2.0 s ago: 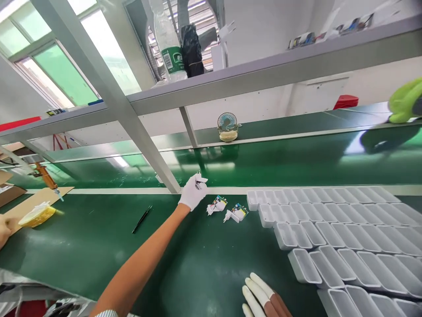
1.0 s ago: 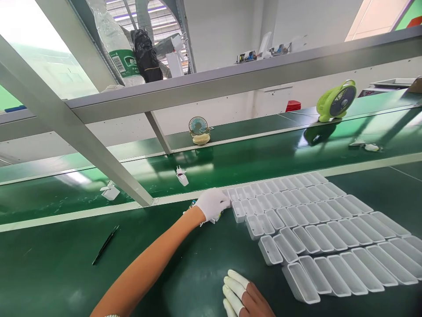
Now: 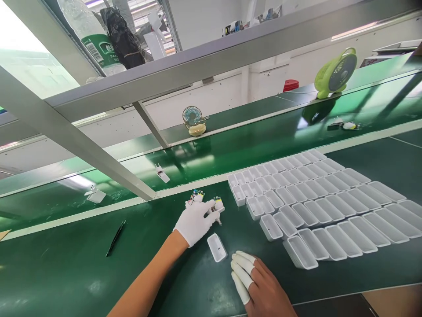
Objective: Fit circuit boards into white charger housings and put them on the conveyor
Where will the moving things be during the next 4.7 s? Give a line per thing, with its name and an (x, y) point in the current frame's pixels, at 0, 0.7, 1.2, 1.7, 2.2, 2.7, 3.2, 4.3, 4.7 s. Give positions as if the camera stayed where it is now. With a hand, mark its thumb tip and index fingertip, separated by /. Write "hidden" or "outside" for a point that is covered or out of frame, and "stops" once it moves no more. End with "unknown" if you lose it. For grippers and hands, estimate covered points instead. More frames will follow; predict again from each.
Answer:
white charger housing: (216, 247) (216, 247) (217, 246) (225, 249) (195, 254) (179, 259) (179, 259) (198, 275) (197, 276)
circuit board with white plug: (217, 206) (220, 209) (168, 227) (159, 234) (159, 234) (161, 230) (189, 288) (214, 276) (213, 275)
left hand: (215, 212)/(215, 206) (217, 217)/(216, 200) (169, 232)/(162, 217) (253, 307)/(243, 254) (130, 298)/(122, 290) (163, 235)/(159, 225) (196, 294)/(203, 277) (201, 290)/(205, 252) (200, 291)/(207, 251)
right hand: (249, 282)/(240, 284) (241, 280)/(236, 276) (230, 259)/(227, 261) (243, 265)/(241, 244) (214, 265)/(207, 247) (220, 274)/(219, 248) (210, 300)/(199, 271) (235, 293)/(221, 266) (233, 291)/(220, 263)

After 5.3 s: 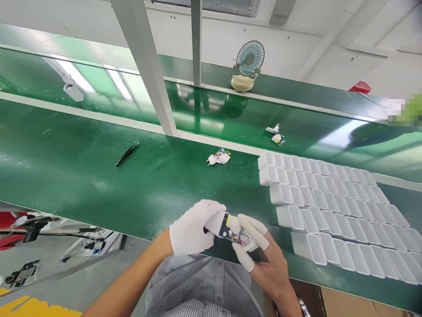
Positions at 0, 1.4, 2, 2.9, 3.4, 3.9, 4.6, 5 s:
white charger housing: (216, 223) (215, 223) (214, 222) (216, 214) (215, 211) (215, 211) (217, 210) (213, 213)
circuit board with white plug: (233, 229) (230, 227) (229, 225) (219, 216) (218, 214) (218, 214) (221, 214) (216, 217)
circuit board with white plug: (277, 137) (277, 137) (277, 137) (277, 137) (277, 137) (213, 111) (224, 156) (224, 156)
left hand: (207, 233)/(225, 211) (206, 233)/(224, 210) (206, 229)/(224, 209) (223, 222)/(221, 215) (204, 145)/(200, 130) (213, 118)/(208, 114) (217, 210)/(226, 180) (217, 224)/(218, 192)
right hand: (243, 245)/(244, 222) (241, 245)/(242, 223) (238, 244)/(241, 220) (223, 228)/(228, 201) (243, 242)/(237, 234) (244, 232)/(239, 239) (242, 243)/(248, 223) (227, 252)/(237, 217)

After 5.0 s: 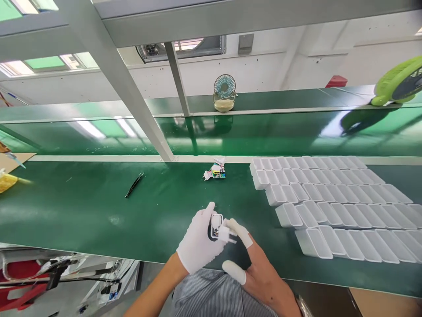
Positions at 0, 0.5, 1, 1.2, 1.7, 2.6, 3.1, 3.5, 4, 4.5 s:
white charger housing: (216, 226) (223, 237) (223, 236) (225, 236) (226, 236) (230, 238) (230, 238) (231, 239) (231, 235) (232, 240)
left hand: (220, 235)/(214, 204) (213, 242)/(217, 219) (212, 240)/(216, 217) (211, 243)/(213, 216) (214, 222)/(221, 219) (217, 238)/(221, 247) (218, 239)/(220, 246) (217, 240)/(221, 244) (219, 238)/(221, 243) (222, 241)/(223, 252)
right hand: (230, 261)/(234, 224) (222, 252)/(222, 223) (224, 247)/(225, 222) (229, 248)/(227, 228) (235, 254)/(221, 240) (243, 260)/(234, 264) (234, 257)/(233, 273) (242, 253)/(236, 241) (247, 257)/(234, 244) (247, 262)/(238, 264)

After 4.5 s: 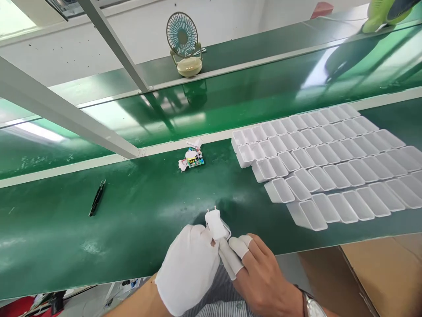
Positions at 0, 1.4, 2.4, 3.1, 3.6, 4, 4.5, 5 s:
white charger housing: (222, 232) (211, 235) (202, 250) (194, 246) (205, 233) (171, 181) (156, 115) hidden
circuit board with white plug: (215, 225) (211, 220) hidden (194, 234) (202, 227) (168, 172) (151, 108) hidden
left hand: (209, 244)/(211, 256) (213, 237)/(206, 212) (222, 234)/(197, 210) (208, 235)/(201, 206) (209, 230)/(211, 221) (188, 179)/(181, 173) (164, 119)/(159, 121) (236, 163)/(239, 153)
right hand: (238, 263)/(230, 265) (225, 238)/(215, 221) (231, 232)/(225, 244) (220, 238)/(208, 220) (225, 245)/(209, 229) (252, 241)/(242, 237) unknown

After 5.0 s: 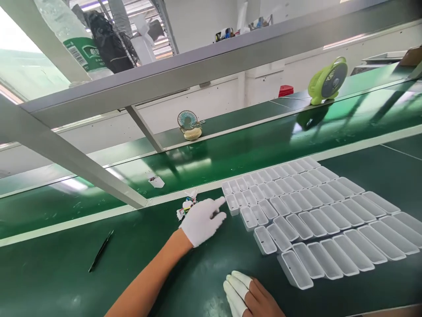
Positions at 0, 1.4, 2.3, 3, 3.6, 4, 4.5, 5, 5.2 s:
white charger housing: (233, 204) (233, 204) (233, 204) (211, 223) (194, 239) (198, 239) (194, 238) (194, 237) (192, 240)
circuit board with white plug: hidden (170, 194) (210, 230) (210, 230) (206, 227) (204, 230) (209, 241) (207, 244) (200, 253)
left hand: (222, 213)/(225, 203) (167, 200)/(171, 191) (190, 235)/(189, 217) unknown
right hand: (242, 302)/outside (247, 308)/(242, 313) (241, 303)/(223, 288) (240, 301)/(221, 287) (220, 255)/(217, 262) (216, 240)/(213, 246) (220, 252)/(217, 237) (216, 253)/(214, 229) (213, 265)/(208, 240)

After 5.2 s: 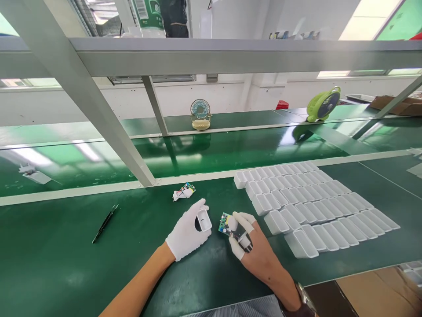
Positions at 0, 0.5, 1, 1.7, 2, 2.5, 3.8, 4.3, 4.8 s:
white charger housing: (204, 220) (209, 231) (209, 234) (209, 237) (209, 238) (209, 238) (213, 237) (210, 229) (204, 235)
circuit board with white plug: (229, 225) (222, 231) (219, 233) (216, 234) (215, 235) (213, 234) (212, 238) (207, 228) (200, 231)
left hand: (206, 231)/(204, 200) (210, 244)/(212, 214) (210, 247)/(215, 219) (209, 247)/(219, 224) (209, 246)/(219, 224) (210, 247)/(219, 224) (212, 253)/(214, 240) (217, 254)/(220, 231) (219, 245)/(221, 221)
right hand: (237, 236)/(235, 215) (236, 247)/(231, 226) (234, 249)/(227, 228) (230, 247)/(222, 225) stops

